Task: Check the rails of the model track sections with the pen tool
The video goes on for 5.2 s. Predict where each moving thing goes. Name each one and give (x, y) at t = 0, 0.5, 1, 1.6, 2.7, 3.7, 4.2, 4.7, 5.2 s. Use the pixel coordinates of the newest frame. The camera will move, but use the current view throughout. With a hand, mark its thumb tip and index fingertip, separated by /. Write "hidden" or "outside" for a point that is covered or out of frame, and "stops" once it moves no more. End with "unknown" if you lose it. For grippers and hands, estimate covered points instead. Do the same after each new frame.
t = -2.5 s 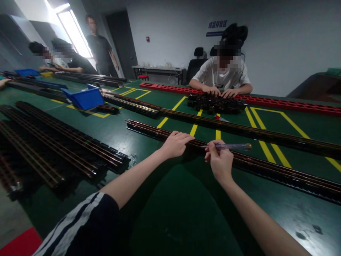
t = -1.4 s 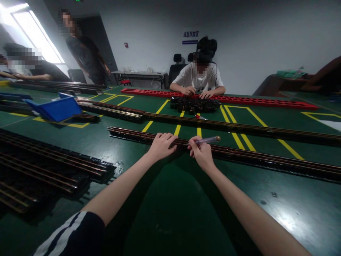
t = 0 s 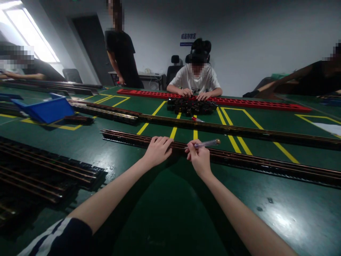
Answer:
long black model track section: (234, 159) (227, 158) (224, 158) (223, 158) (216, 156) stops
left hand: (171, 147)/(173, 142) (166, 147)/(175, 140) (163, 146)/(173, 140) (171, 148)/(172, 142) (165, 147)/(174, 141) stops

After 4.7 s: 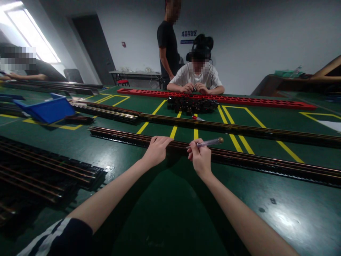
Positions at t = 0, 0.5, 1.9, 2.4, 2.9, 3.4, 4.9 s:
translucent pen tool: (206, 144) (207, 143) (213, 149) (214, 150) (218, 150) stops
left hand: (163, 146)/(173, 140) (163, 146)/(173, 140) (185, 152)/(183, 144) stops
right hand: (191, 141)/(190, 148) (192, 141)/(191, 148) (195, 146)/(195, 151) (197, 148)/(195, 151) (201, 146)/(199, 151) stops

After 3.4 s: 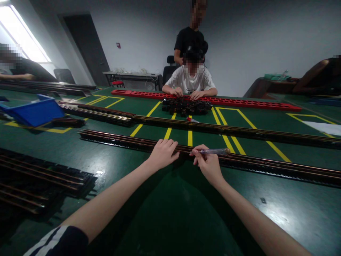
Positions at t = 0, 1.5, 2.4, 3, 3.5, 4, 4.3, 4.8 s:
translucent pen tool: (210, 151) (212, 151) (215, 150) (214, 150) (215, 151) (216, 150) (216, 150) (216, 155)

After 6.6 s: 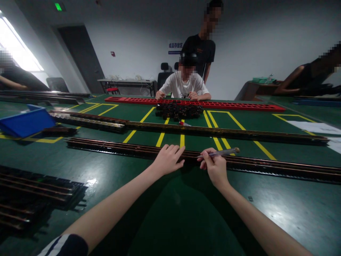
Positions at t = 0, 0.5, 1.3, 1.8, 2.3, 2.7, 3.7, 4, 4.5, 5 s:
translucent pen tool: (218, 154) (218, 153) (221, 156) (222, 155) (224, 155) (229, 156) (235, 156) (233, 156) (233, 156) (230, 155)
right hand: (202, 150)/(201, 156) (200, 152)/(200, 158) (203, 154)/(202, 158) (204, 154)/(204, 157) (205, 153)/(206, 158) (210, 154)/(210, 158) (216, 153)/(214, 158) (212, 154)/(213, 158) (212, 153)/(213, 159) (210, 154)/(210, 159)

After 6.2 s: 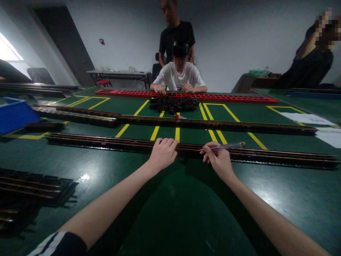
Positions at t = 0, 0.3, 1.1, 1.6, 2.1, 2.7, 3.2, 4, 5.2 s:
long black model track section: (186, 150) (185, 149) (184, 149) (184, 150) (184, 149) (181, 148) (181, 149) (179, 149) (174, 149)
right hand: (203, 146)/(203, 150) (203, 146)/(203, 149) (204, 145)/(204, 149) (203, 145)/(203, 149) (204, 145)/(204, 150) (204, 145)/(204, 150) (203, 145)/(203, 150) (205, 145)/(205, 149) (210, 144)/(208, 149)

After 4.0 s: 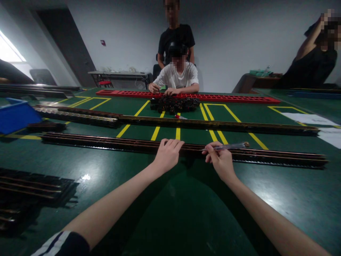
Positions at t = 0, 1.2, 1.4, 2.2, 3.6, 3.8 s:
translucent pen tool: (226, 147) (230, 147) (229, 147) (233, 147) stops
right hand: (206, 145)/(206, 150) (211, 144)/(209, 150) (209, 144)/(209, 150) (214, 143)/(213, 149) stops

